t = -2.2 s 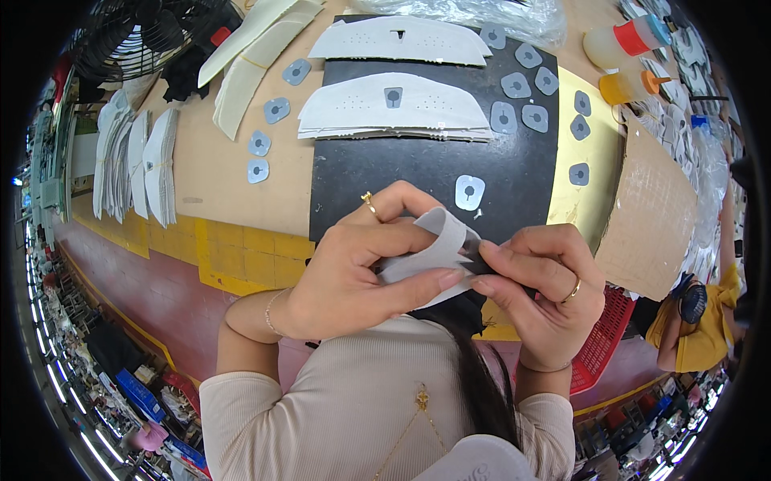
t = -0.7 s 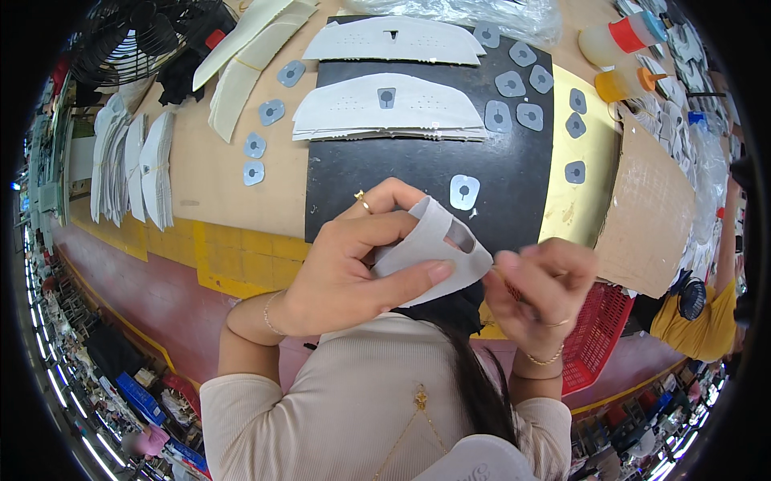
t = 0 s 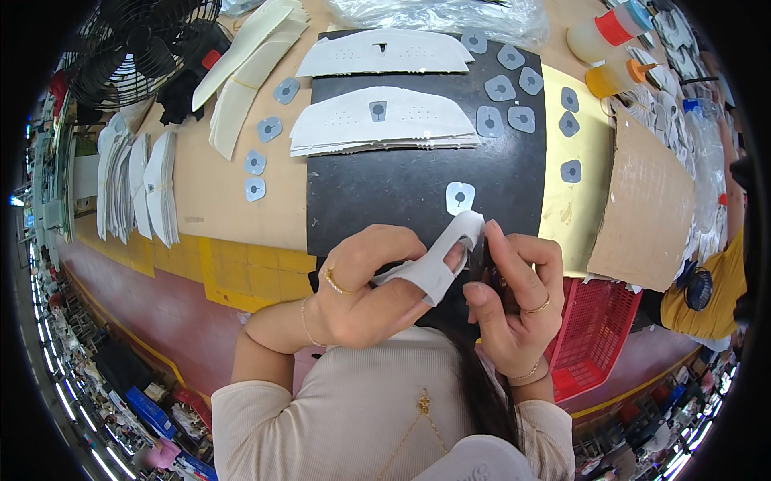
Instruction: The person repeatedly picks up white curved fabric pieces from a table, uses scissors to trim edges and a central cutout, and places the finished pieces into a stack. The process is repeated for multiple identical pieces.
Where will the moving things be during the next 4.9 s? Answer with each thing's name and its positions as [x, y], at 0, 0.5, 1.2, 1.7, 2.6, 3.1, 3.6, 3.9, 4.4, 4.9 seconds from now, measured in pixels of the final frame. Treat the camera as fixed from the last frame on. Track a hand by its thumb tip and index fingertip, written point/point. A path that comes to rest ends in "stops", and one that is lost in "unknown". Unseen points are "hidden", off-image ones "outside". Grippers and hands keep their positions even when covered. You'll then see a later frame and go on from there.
white curved fabric piece: [443, 259] [443, 266] [442, 269] [431, 235] [459, 256] [457, 256] [456, 207] stops
black thread snips: [482, 267] [481, 275] [483, 278] [478, 306] [530, 243] [521, 242] [538, 205] stops
left hand: [433, 270]/[444, 255] [428, 266]/[437, 278] [413, 297]/[413, 293] [435, 271]/[432, 229] [433, 254]/[433, 235] [429, 256]/[422, 249] [428, 200]/[421, 179] stops
right hand: [457, 286]/[480, 229] [457, 294]/[475, 246] [466, 291]/[478, 250] [418, 334]/[456, 251] [494, 252]/[503, 237] [485, 254]/[493, 238] [498, 212]/[510, 201] stops

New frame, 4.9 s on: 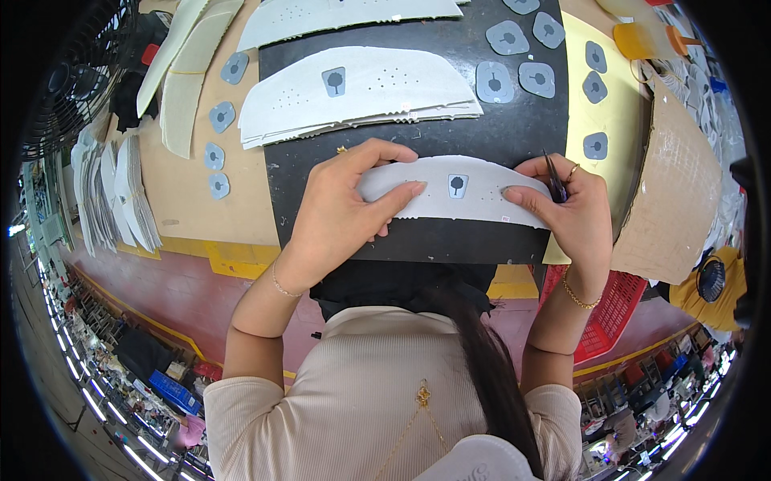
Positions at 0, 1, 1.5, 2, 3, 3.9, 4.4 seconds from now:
black thread snips: [555, 182] [554, 181] [548, 185] [535, 195] [492, 232] [514, 178] [519, 177]
left hand: [417, 189]/[407, 163] [417, 188]/[407, 160] [420, 189]/[412, 160] [410, 190]/[404, 161] [419, 216]/[431, 196] [417, 227]/[452, 189] [425, 226]/[450, 189]
right hand: [508, 192]/[521, 176] [509, 190]/[521, 175] [511, 188]/[522, 174] [513, 192]/[520, 169] [501, 217]/[483, 190] [486, 190]/[507, 172] [486, 188]/[512, 172]

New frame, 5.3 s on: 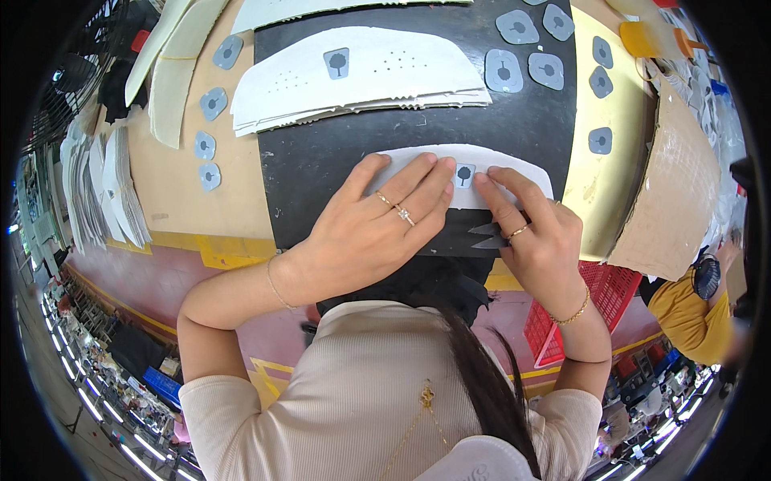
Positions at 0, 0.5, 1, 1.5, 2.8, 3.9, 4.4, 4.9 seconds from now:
white curved fabric piece: [460, 176] [463, 175] [462, 177] [466, 178] [313, 70] stops
white curved fabric piece: [337, 4] [337, 4] [337, 4] [337, 4] [337, 4] outside [344, 57] [497, 316]
black thread snips: [494, 236] [491, 246] [490, 223] [489, 240] [568, 171] outside hidden [712, 281]
grey patch with keyhole logo: [464, 176] [464, 176] [464, 176] [466, 174] [299, 65] stops
grey patch with keyhole logo: [227, 52] [227, 52] [227, 52] [227, 52] [202, 45] [428, 201] [436, 196] [436, 196]
left hand: [408, 219]/[437, 192] [395, 224]/[444, 189] [413, 216]/[447, 188] [424, 180]/[420, 139] [205, 61]/[199, 43] [428, 197]/[420, 137] [343, 139]/outside [411, 283]/[416, 98]
right hand: [498, 211]/[485, 183] [506, 222]/[465, 188] [506, 207]/[475, 156] [507, 232]/[481, 186] [542, 137]/[532, 105] outside [615, 32]/outside [648, 226]/[650, 189]

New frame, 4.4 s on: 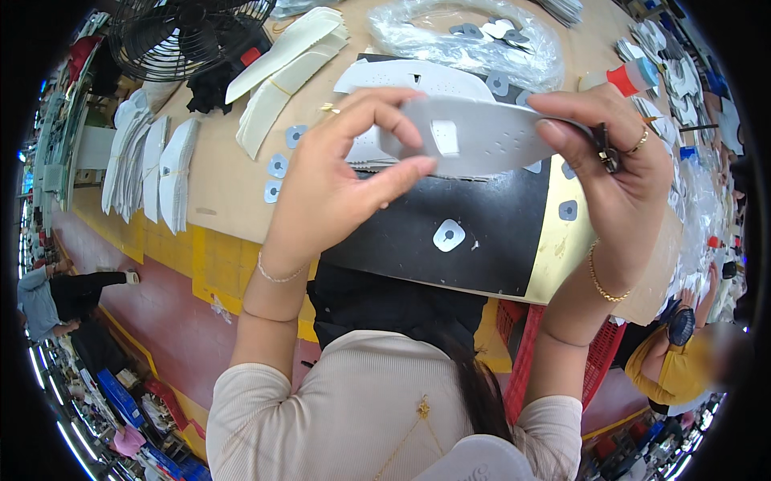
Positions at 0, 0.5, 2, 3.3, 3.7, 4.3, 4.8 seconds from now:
white curved fabric piece: [464, 137] [496, 236] [465, 249] [455, 276] [468, 270] [462, 274] [462, 284]
black thread snips: [604, 148] [626, 242] [526, 267] [486, 267] [519, 260] [498, 271] [502, 280]
left hand: [422, 174]/[411, 95] [448, 252]/[458, 162] [455, 261]/[469, 240] [455, 290]/[465, 277] [455, 289]/[468, 272] [455, 286]/[443, 287] [449, 296]/[441, 296]
right hand: [538, 132]/[533, 105] [574, 222]/[572, 204] [479, 288]/[516, 242] [484, 284]/[492, 253] [502, 274]/[516, 238] [488, 291]/[497, 248] [494, 300]/[502, 254]

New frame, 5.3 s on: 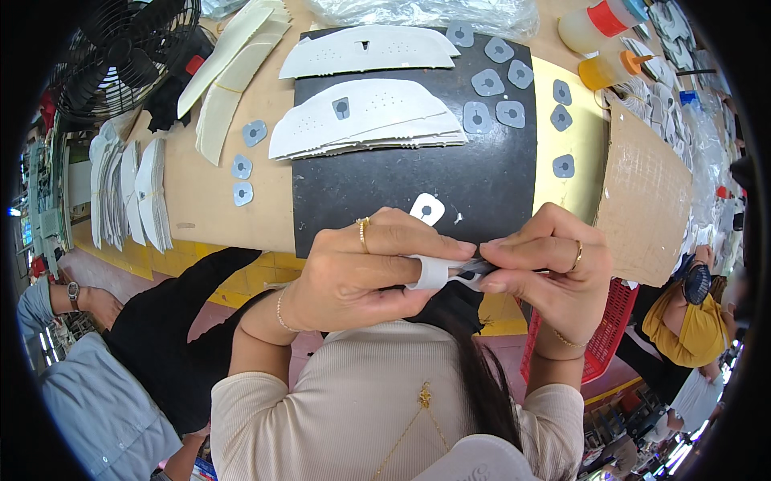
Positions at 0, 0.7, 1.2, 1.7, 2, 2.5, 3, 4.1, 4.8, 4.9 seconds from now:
white curved fabric piece: [441, 272] [438, 236] [436, 240] [439, 240] [434, 237] [420, 208] [422, 283] [430, 239] [428, 216] [429, 215]
black thread snips: [481, 268] [545, 236] [478, 252] [479, 251] [519, 263] [491, 273] [489, 282] [501, 219] [492, 183] [491, 182]
left hand: [428, 287]/[414, 288] [426, 261]/[434, 246] [426, 258]/[431, 242] [415, 251]/[434, 245] [413, 259]/[425, 234] [418, 291]/[417, 201] [395, 302]/[411, 263] [398, 236]/[390, 212] [396, 220]/[384, 201] [396, 219]/[383, 200]
right hand: [476, 288]/[485, 243] [492, 269]/[536, 198] [453, 268]/[476, 228] [460, 267]/[478, 229] [468, 266]/[501, 226] [426, 259]/[468, 203] [447, 282]/[452, 268] [464, 229]/[474, 222] [458, 204]/[474, 191] [458, 202]/[474, 189]

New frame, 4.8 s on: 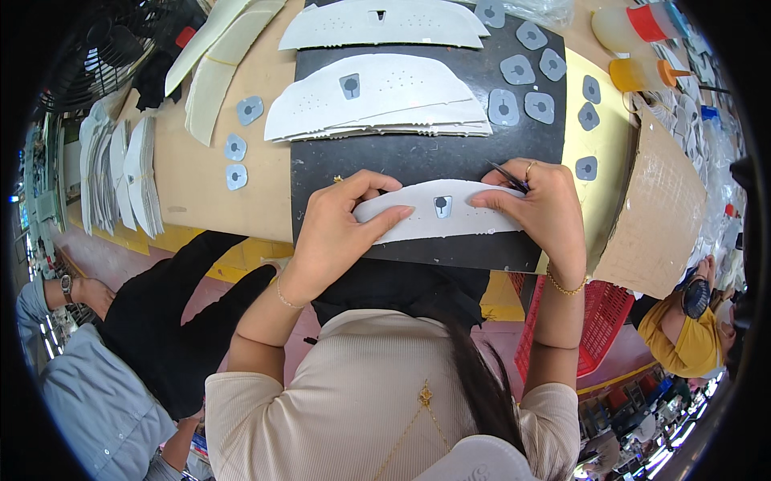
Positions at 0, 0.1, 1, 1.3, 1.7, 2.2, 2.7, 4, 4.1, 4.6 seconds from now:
white curved fabric piece: [441, 209] [441, 208] [441, 207] [441, 207] [441, 207] [441, 207] [441, 207] [446, 202] [437, 205] [388, 129]
black thread snips: [512, 179] [511, 178] [511, 176] [511, 175] [508, 175] [504, 179] [485, 226] [450, 232] [463, 228] [559, 230]
grey patch with keyhole logo: [442, 206] [442, 206] [442, 206] [442, 206] [442, 206] [442, 206] [442, 206] [442, 206] [442, 205] [389, 124]
left hand: [405, 212]/[393, 189] [405, 211]/[392, 188] [406, 211]/[392, 189] [405, 210]/[391, 189] [405, 210]/[392, 189] [406, 210]/[391, 190] [399, 224]/[419, 203] [407, 243]/[422, 215] [403, 228]/[403, 190] [355, 135]/[341, 113]
right hand: [474, 199]/[492, 185] [474, 196]/[492, 184] [472, 196]/[493, 183] [473, 196]/[494, 183] [473, 196]/[493, 183] [471, 198]/[493, 181] [484, 213]/[472, 187] [469, 228]/[449, 194] [476, 224]/[450, 190] [538, 201]/[533, 177]

